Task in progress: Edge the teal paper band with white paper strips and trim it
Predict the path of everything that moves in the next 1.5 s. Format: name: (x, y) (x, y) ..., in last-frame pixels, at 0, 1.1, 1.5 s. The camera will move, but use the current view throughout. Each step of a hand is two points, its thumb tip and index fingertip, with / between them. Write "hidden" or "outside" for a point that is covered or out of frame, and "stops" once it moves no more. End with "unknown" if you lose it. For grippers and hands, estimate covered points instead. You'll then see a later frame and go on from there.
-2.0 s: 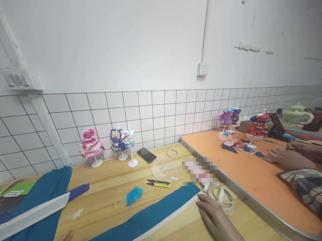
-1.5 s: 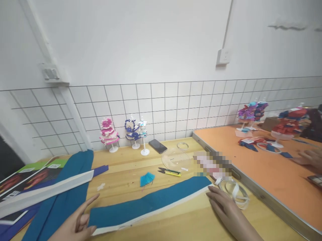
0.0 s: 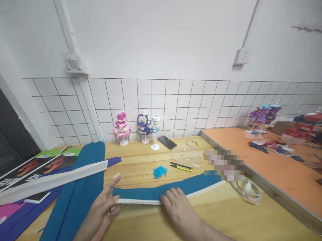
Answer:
right hand: (166, 203)/(165, 206) (174, 200)/(168, 199) (173, 202)/(166, 194)

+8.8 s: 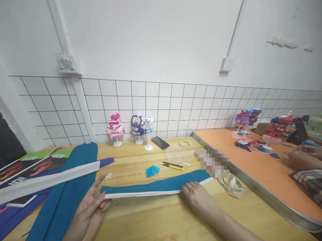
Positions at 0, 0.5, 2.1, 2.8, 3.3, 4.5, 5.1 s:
teal paper band with white edge: (161, 186) (162, 188) (161, 182) (160, 188) (165, 192) (161, 194) (158, 191)
right hand: (184, 191)/(186, 198) (187, 191)/(188, 199) (191, 186)/(188, 189) (187, 187)/(187, 193) (187, 193)/(184, 192) (197, 177)/(192, 175) (193, 181)/(190, 185)

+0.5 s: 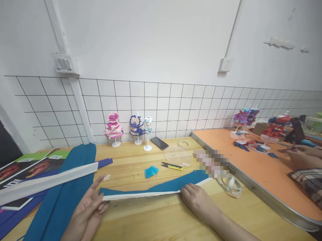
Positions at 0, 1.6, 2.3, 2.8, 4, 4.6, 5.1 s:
teal paper band with white edge: (161, 189) (159, 183) (159, 189) (164, 193) (159, 195) (157, 192) (178, 182)
right hand: (186, 192)/(187, 200) (190, 187)/(187, 190) (186, 188)/(186, 194) (186, 194)/(183, 193) (196, 178)/(191, 176) (192, 181)/(189, 185) (185, 190)/(183, 190)

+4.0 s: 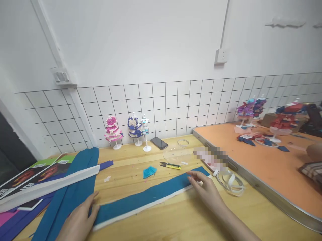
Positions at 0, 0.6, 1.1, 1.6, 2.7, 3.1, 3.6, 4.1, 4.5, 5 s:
teal paper band with white edge: (153, 195) (151, 192) (173, 181) (162, 189) (167, 181) (166, 179) (167, 177) (166, 177) (167, 176) (168, 175)
left hand: (101, 202)/(99, 193) (168, 195)/(168, 200) (168, 187)/(170, 190) (189, 194)/(191, 207) (182, 182)/(184, 201) (181, 181)/(182, 199) (182, 180)/(182, 194) (181, 181)/(179, 188) (181, 180)/(179, 187) (185, 180)/(183, 190)
right hand: (190, 177)/(187, 175) (186, 181)/(183, 185) (180, 190)/(178, 189) (180, 186)/(180, 190) (189, 186)/(181, 185) (195, 176)/(189, 175) (194, 181)/(187, 176) (188, 184)/(180, 177) (187, 183)/(180, 175) (192, 181)/(183, 173)

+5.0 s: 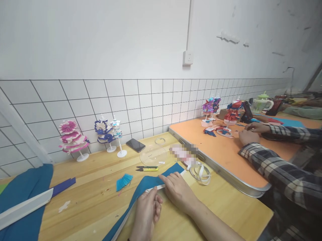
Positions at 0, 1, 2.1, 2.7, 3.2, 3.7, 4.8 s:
teal paper band with white edge: (143, 183) (144, 178) (146, 176) (142, 168) (140, 168) (142, 168) (104, 165)
coil of white tape strip: (201, 173) (201, 173) (201, 173) (201, 173) (201, 173) (201, 173) (175, 184)
left hand: (161, 185)/(159, 197) (164, 177)/(165, 193) (170, 172)/(173, 182) (163, 170)/(165, 181) (162, 169)/(164, 179) (164, 168)/(167, 177) (128, 167)/(125, 183)
right hand: (168, 184)/(159, 177) (173, 178)/(164, 170) (179, 177)/(174, 152) (183, 176)/(182, 178) (185, 171)/(185, 176) (187, 170)/(185, 173) (172, 190)/(171, 180)

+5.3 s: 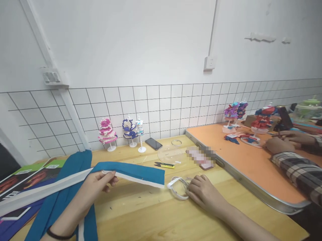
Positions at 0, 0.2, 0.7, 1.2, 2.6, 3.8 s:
teal paper band with white edge: (106, 167) (101, 172) (90, 176) (107, 177) (122, 183) (122, 188)
coil of white tape strip: (180, 188) (172, 191) (175, 189) (191, 185) (199, 183) (199, 183)
left hand: (118, 170)/(118, 180) (111, 177)/(112, 185) (103, 177)/(104, 185) (120, 179)/(122, 185) (126, 186)/(124, 194) (122, 196)/(122, 200)
right hand: (189, 191)/(191, 196) (189, 200)/(191, 202) (177, 200)/(179, 204) (195, 196)/(199, 200) (146, 180)/(149, 183) (149, 184)/(151, 186)

